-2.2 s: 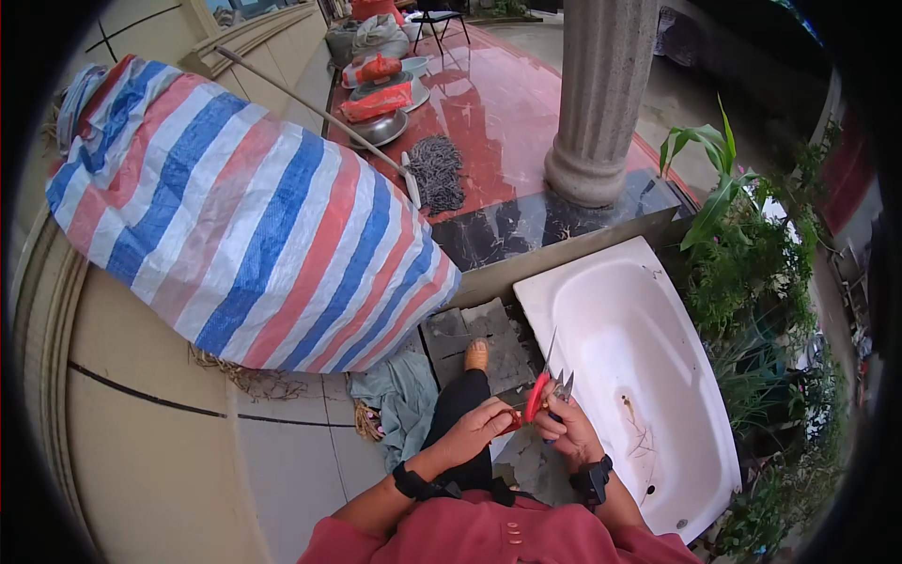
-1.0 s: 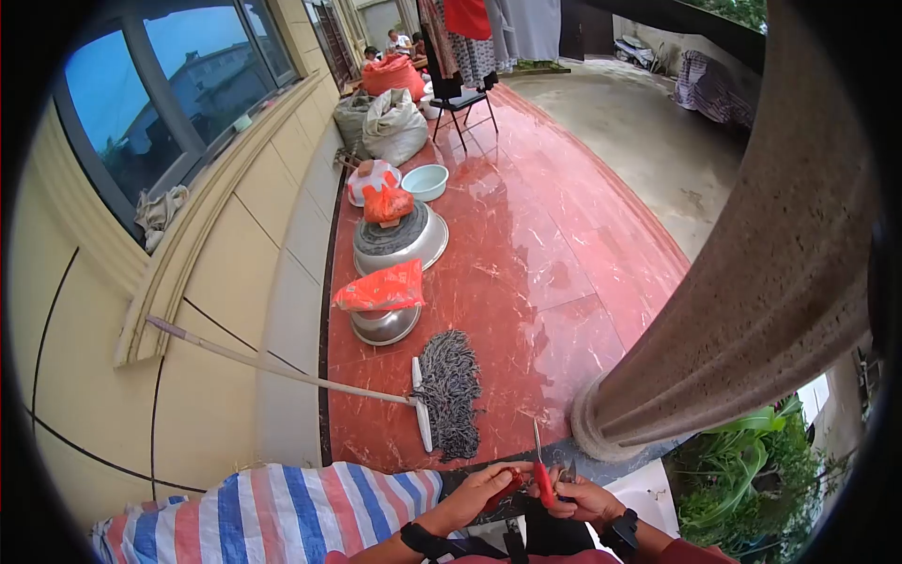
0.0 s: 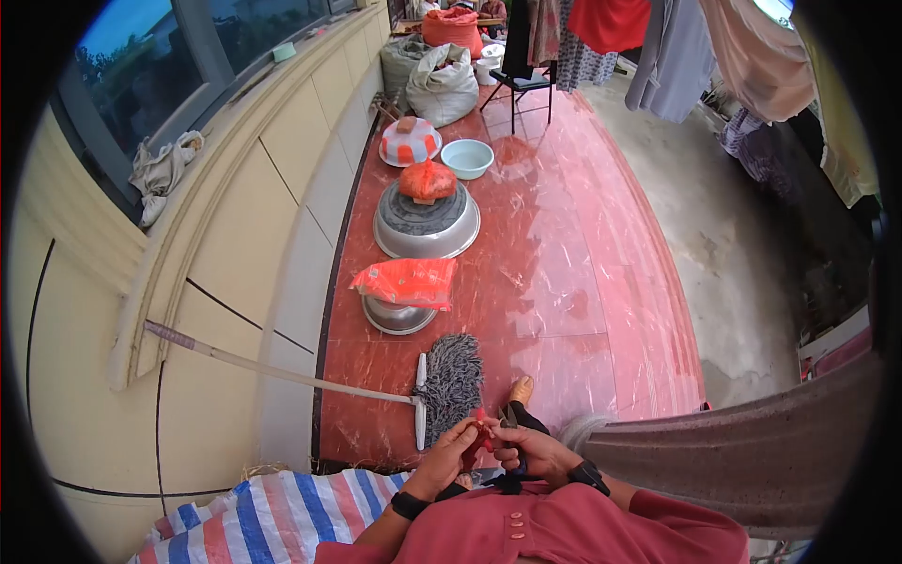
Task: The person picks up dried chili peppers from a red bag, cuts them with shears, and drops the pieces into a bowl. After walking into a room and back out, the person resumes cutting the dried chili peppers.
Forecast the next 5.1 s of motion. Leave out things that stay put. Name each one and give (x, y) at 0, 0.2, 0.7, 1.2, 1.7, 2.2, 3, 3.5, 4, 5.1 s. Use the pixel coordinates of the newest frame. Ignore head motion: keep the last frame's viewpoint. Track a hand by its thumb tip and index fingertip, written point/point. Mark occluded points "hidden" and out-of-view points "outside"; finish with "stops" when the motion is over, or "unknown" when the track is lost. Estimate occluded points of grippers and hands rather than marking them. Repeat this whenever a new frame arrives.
red-handled scissors: (481, 424) (497, 359) (515, 240) (491, 156) (481, 100) (473, 74) (467, 46) (446, 38) (446, 34) (478, 21)
small black shears: (509, 423) (537, 332) (565, 198) (512, 103) (503, 59) (495, 40) (501, 35) (502, 36) (500, 31) (487, 3)
dried red chili pepper: (471, 448) (502, 351) (523, 210) (487, 127) (484, 76) (476, 65) (470, 28) (451, 21) (450, 14) outside
left hand: (473, 426)/(492, 422) (500, 325)/(516, 325) (520, 194)/(529, 198) (486, 118)/(492, 124) (479, 73)/(483, 75) (469, 63)/(472, 65) (469, 27)/(471, 30) (449, 20)/(451, 21) (449, 14)/(450, 15) outside
right hand: (498, 428)/(484, 426) (525, 336)/(521, 343) (554, 201)/(552, 208) (504, 105)/(507, 110) (497, 59)/(500, 63) (490, 41)/(490, 44) (497, 35)/(497, 37) (498, 36)/(498, 38) (496, 31)/(496, 32) (485, 3)/(482, 5)

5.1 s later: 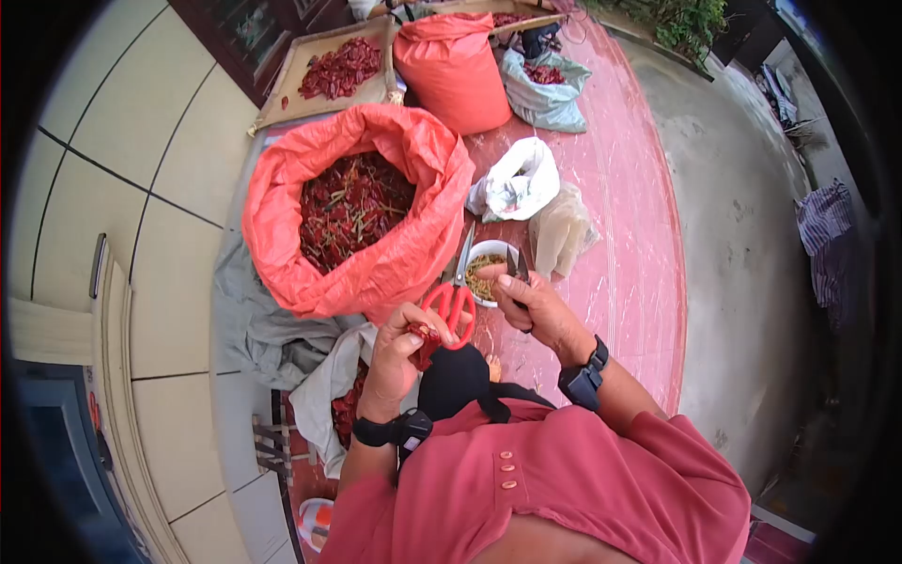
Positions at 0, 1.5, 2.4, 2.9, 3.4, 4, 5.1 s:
red-handled scissors: (454, 296) outside hidden hidden hidden hidden hidden
small black shears: (517, 269) (503, 4) (370, 116) (407, 210) (402, 226) (342, 213) (337, 176)
dried red chili pepper: (423, 343) (456, 155) (344, 142) (379, 277) (349, 401) hidden hidden
left hand: (419, 338)/(430, 334) (446, 149)/(448, 148) (346, 143)/(354, 145) (385, 273)/(391, 275) (356, 404)/(350, 397) (349, 296)/(340, 295) (329, 205)/(316, 206)
right hand: (503, 277)/(480, 274) (492, 8)/(488, 8) (351, 140)/(349, 132) (400, 233)/(405, 231) (397, 245)/(399, 242) (341, 224)/(341, 212) (321, 193)/(316, 190)

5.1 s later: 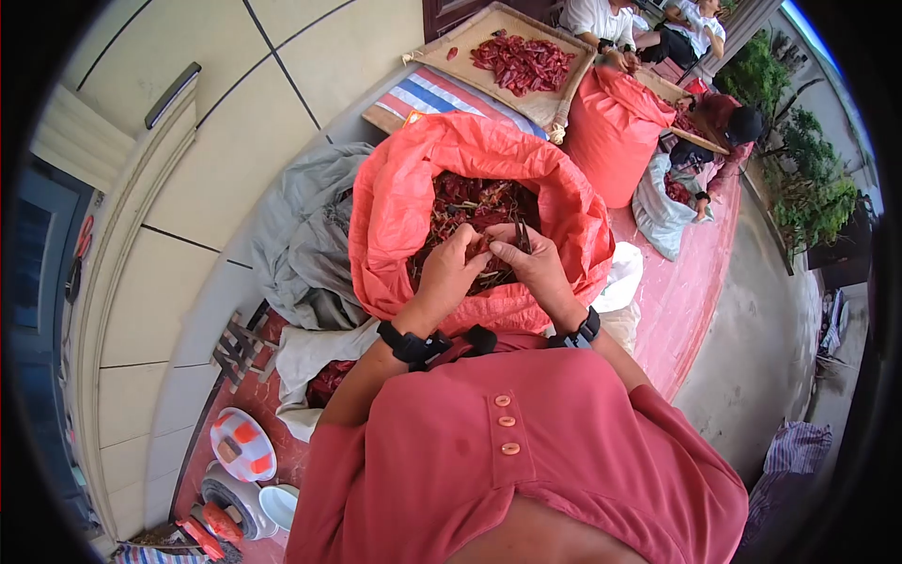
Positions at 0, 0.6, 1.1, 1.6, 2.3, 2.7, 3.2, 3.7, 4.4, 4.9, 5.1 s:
small black shears: (523, 240) (494, 241) (585, 228) (605, 318) (513, 212) (510, 206) (512, 203) (590, 151) (552, 231) (574, 205) (637, 210)
plump dried red chili pepper: (482, 247) (477, 258) (450, 194) (497, 192) (464, 198) (473, 200) (482, 199) (498, 212) (508, 221) (503, 249) (427, 290)
left hand: (490, 254)/(475, 243) (492, 251)/(494, 254) (466, 209)/(464, 173) (504, 221)/(513, 169) (471, 209)/(471, 162) (467, 206)/(479, 171) (479, 205)/(484, 186) (493, 221)/(500, 202) (503, 236)/(506, 213) (500, 262)/(508, 248) (435, 301)/(441, 298)
right hand: (497, 244)/(490, 233) (486, 245)/(486, 233) (561, 221)/(569, 208) (593, 317)/(600, 316) (514, 236)/(525, 208) (514, 223)/(524, 202) (511, 215)/(523, 209) (590, 158)/(572, 179) (526, 230)/(520, 207) (536, 203)/(527, 211) (611, 203)/(599, 207)

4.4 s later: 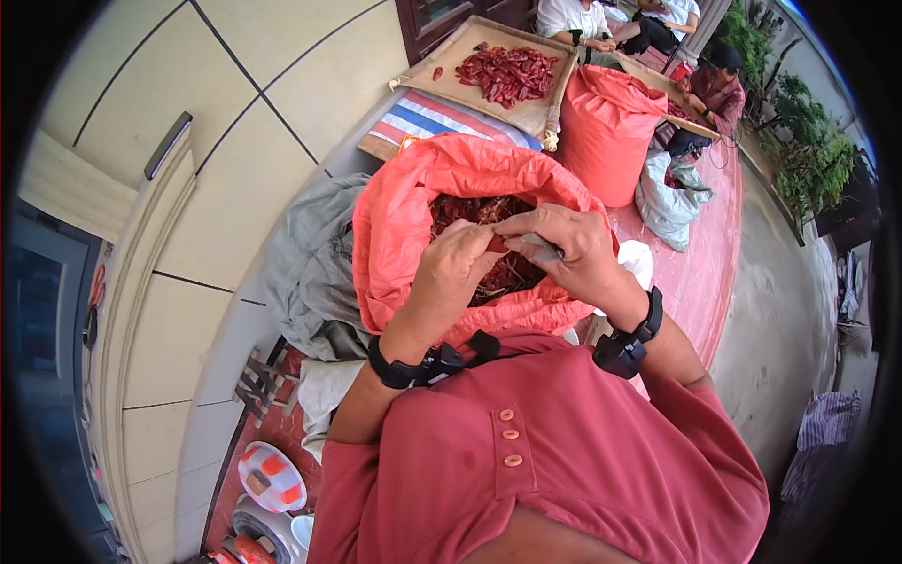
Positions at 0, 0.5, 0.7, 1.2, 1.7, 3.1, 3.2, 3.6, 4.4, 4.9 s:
small black shears: (540, 247) (559, 218) (626, 212) (614, 325) (600, 331) (492, 214) (497, 215) (509, 228) (504, 246) (507, 234)
plump dried red chili pepper: (496, 243) (497, 269) (428, 317) (373, 403) hidden hidden hidden hidden hidden hidden
yellowish-brown dried chili pepper: hidden hidden hidden hidden hidden hidden hidden (484, 228) (469, 254) (477, 271)
left hand: (495, 257)/(494, 234) (495, 282)/(502, 268) (437, 327)/(443, 323) (376, 408)/(368, 399) (432, 405)/(417, 392) (393, 370)/(397, 363) (400, 341)/(405, 331) (494, 229)/(487, 214) (492, 261)/(481, 246) (488, 277)/(492, 289)
right hand: (514, 249)/(505, 228) (520, 221)/(513, 230) (599, 209)/(588, 214) (602, 327)/(599, 328) (588, 335)/(588, 336) (499, 220)/(495, 211) (500, 227)/(497, 214) (489, 245)/(487, 235) (479, 253)/(478, 248) (484, 251)/(485, 258)

